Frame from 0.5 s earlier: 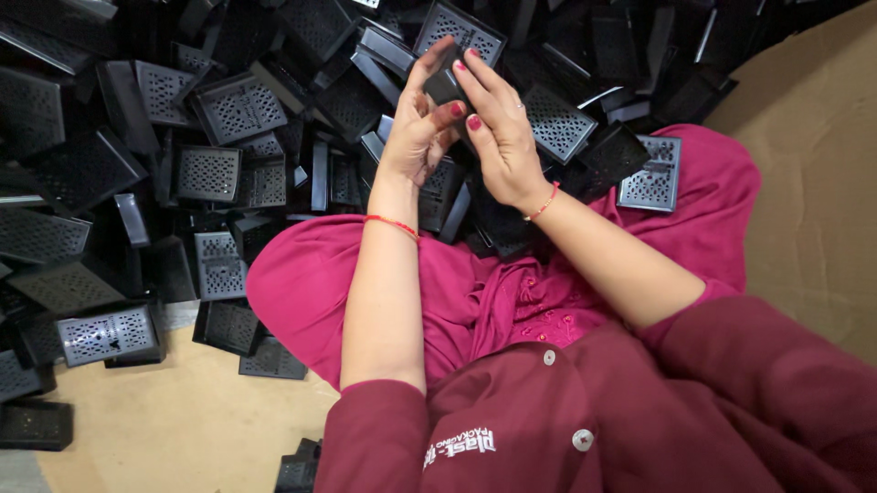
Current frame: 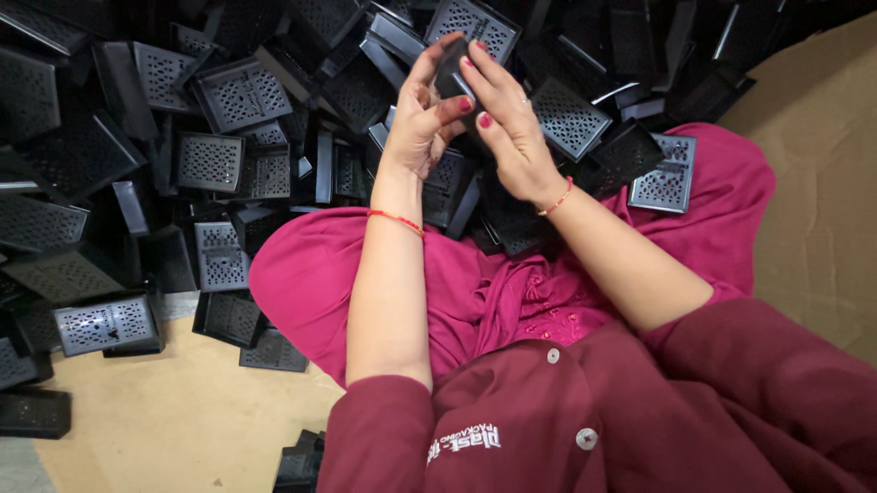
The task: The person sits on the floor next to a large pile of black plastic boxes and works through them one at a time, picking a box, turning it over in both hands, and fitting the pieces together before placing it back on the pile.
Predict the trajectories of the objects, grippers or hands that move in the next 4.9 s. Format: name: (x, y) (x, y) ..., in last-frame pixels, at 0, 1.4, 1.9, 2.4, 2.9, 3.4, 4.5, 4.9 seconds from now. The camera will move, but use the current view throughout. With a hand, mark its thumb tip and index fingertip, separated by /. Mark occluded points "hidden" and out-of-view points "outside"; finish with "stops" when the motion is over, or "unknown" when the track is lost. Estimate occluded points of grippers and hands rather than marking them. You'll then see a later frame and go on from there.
black plastic box with fitted lid: (456, 75) (423, 126) hidden hidden hidden hidden hidden hidden
black plastic box tray: hidden hidden hidden hidden (420, 49) (392, 22) (360, 79) (407, 76)
flat black perforated lid: hidden hidden hidden hidden hidden hidden (441, 38) (583, 84)
left hand: (471, 105)/(457, 35) (331, 66)/(380, 92) (295, 94)/(354, 74) (294, 107)/(348, 81) (442, 85)/(396, 23) (388, 59)/(335, 12) (314, 78)/(318, 12) (335, 43)/outside
right hand: (482, 118)/(465, 66) (456, 153)/(449, 107) unknown

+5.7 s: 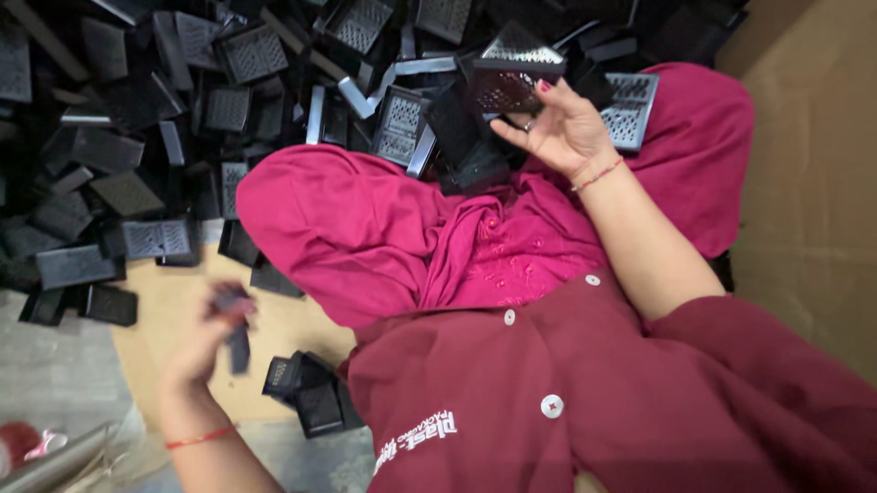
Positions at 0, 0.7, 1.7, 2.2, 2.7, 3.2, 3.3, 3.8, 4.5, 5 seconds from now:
black plastic box tray: (236, 329) hidden hidden (305, 327) stops
flat black perforated lid: (513, 86) (576, 117) (548, 147) (484, 112) (496, 147) (494, 161) (491, 160) (491, 154) (489, 150) (483, 153)
black plastic box base: hidden hidden (391, 22) (450, 97) (475, 141) (458, 139) (454, 139) (473, 145) stops
left hand: (254, 310)/(249, 289) (370, 102)/(353, 86) (396, 77)/(367, 9) (448, 105)/(421, 28) (456, 117)/(458, 83) (459, 148)/(458, 97) (447, 150)/(450, 101) (480, 168)/(476, 104) (483, 174)/(474, 106) (481, 181)/(467, 115)
right hand: (539, 93)/(531, 64) (591, 64)/(565, 103) (553, 146)/(522, 104) (487, 126)/(477, 64) (493, 145)/(490, 108) (490, 196)/(485, 132) (499, 182)/(493, 125) (500, 177)/(490, 134) (507, 176)/(491, 135) (504, 182)/(485, 144)

